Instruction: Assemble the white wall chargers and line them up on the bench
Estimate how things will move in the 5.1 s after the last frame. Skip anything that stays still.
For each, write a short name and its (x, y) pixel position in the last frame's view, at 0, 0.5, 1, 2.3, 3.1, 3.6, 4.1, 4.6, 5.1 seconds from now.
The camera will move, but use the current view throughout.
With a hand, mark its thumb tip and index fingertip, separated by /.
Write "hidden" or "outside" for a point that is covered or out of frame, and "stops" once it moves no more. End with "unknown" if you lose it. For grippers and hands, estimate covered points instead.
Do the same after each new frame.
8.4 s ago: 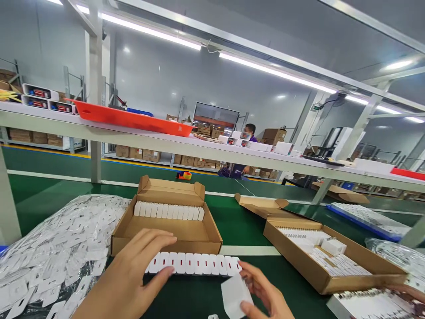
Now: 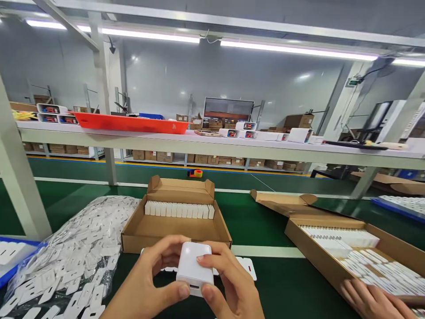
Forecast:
white wall charger body: (195, 265) (195, 262) (197, 279) (196, 281) (192, 284) (193, 285) (195, 271) (197, 272) (199, 289)
white slotted charger cover: (195, 286) (195, 280) (197, 311) hidden (203, 294) (194, 288) (196, 280) (198, 294) (200, 318)
left hand: (191, 285)/(190, 243) (194, 275)/(189, 245) (183, 308)/(181, 248) (187, 275)/(190, 266) (185, 277)/(188, 275) (187, 276)/(198, 277) (191, 277)/(204, 250) (188, 287)/(199, 249) (187, 317)/(200, 259)
right hand: (208, 280)/(198, 260) (208, 270)/(195, 255) (210, 308)/(199, 280) unknown

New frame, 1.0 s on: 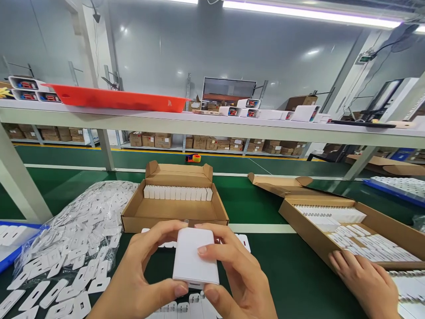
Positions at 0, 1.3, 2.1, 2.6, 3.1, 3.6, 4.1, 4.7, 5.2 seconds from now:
white wall charger body: (196, 255) (195, 257) (191, 260) (191, 261) (194, 248) (195, 249) (198, 265) (197, 267) (182, 251)
white slotted charger cover: (196, 284) hidden (202, 269) (193, 264) (195, 257) (197, 269) (199, 293) (199, 286) (197, 251)
left hand: (182, 281)/(180, 227) (186, 252)/(189, 243) (184, 254)/(187, 252) (186, 252)/(197, 253) (189, 254)/(203, 229) (187, 263)/(197, 228) (185, 291)/(199, 238) (198, 280)/(198, 230) (197, 264)/(197, 244)

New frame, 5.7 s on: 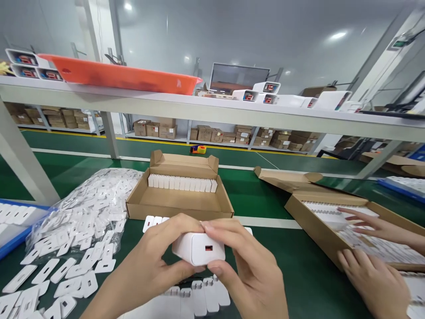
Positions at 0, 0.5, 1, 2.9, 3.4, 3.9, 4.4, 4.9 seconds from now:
white wall charger body: (194, 248) (209, 278) (207, 285) (204, 272) (200, 269) (196, 272) (191, 269) (195, 281)
white slotted charger cover: (208, 249) (228, 253) (222, 258) hidden hidden (212, 266) (192, 272) (196, 302)
left hand: (204, 258)/(209, 241) (219, 298)/(220, 273) (204, 290)/(219, 279) (211, 282)/(220, 263) (210, 283)/(216, 264) (208, 279)/(213, 262) (189, 261)/(213, 260) (188, 289)/(216, 277)
right hand: (210, 257)/(205, 235) (242, 250)/(226, 252) (219, 285)/(216, 273) unknown

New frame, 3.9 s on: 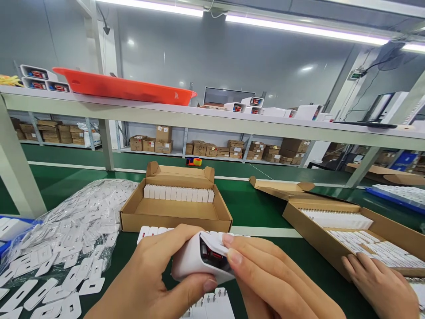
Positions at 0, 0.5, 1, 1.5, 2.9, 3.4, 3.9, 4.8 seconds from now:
white wall charger body: (199, 257) (194, 251) (199, 257) (203, 272) (271, 266) (261, 257) (258, 251) (254, 247)
white slotted charger cover: (215, 243) (196, 253) (202, 276) (206, 300) hidden hidden hidden hidden
row of white chargers: (194, 233) (194, 233) (194, 233) (194, 233) (194, 233) (194, 233) (194, 233) (188, 240)
left hand: (211, 268)/(214, 251) (192, 239)/(215, 241) (193, 263)/(220, 252) (194, 280)/(203, 241) (146, 211)/(159, 210) unknown
right hand: (234, 266)/(208, 257) (207, 281)/(193, 269) (205, 265)/(195, 226) unknown

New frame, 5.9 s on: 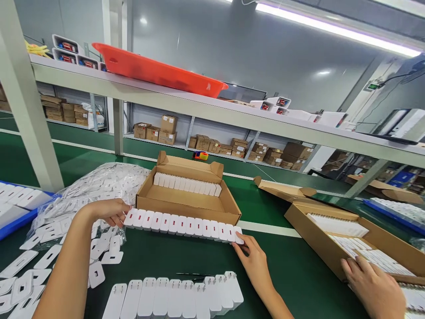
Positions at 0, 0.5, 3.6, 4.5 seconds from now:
white wall charger body: (238, 235) (236, 234) (246, 247) (246, 247)
bunch of white charger covers: (21, 291) (21, 291) outside outside
left hand: (136, 206)/(132, 215) (134, 202)/(129, 207) outside/(1, 286) outside
right hand: (234, 242)/(233, 234) (233, 259)/(232, 238) outside/(54, 268) outside

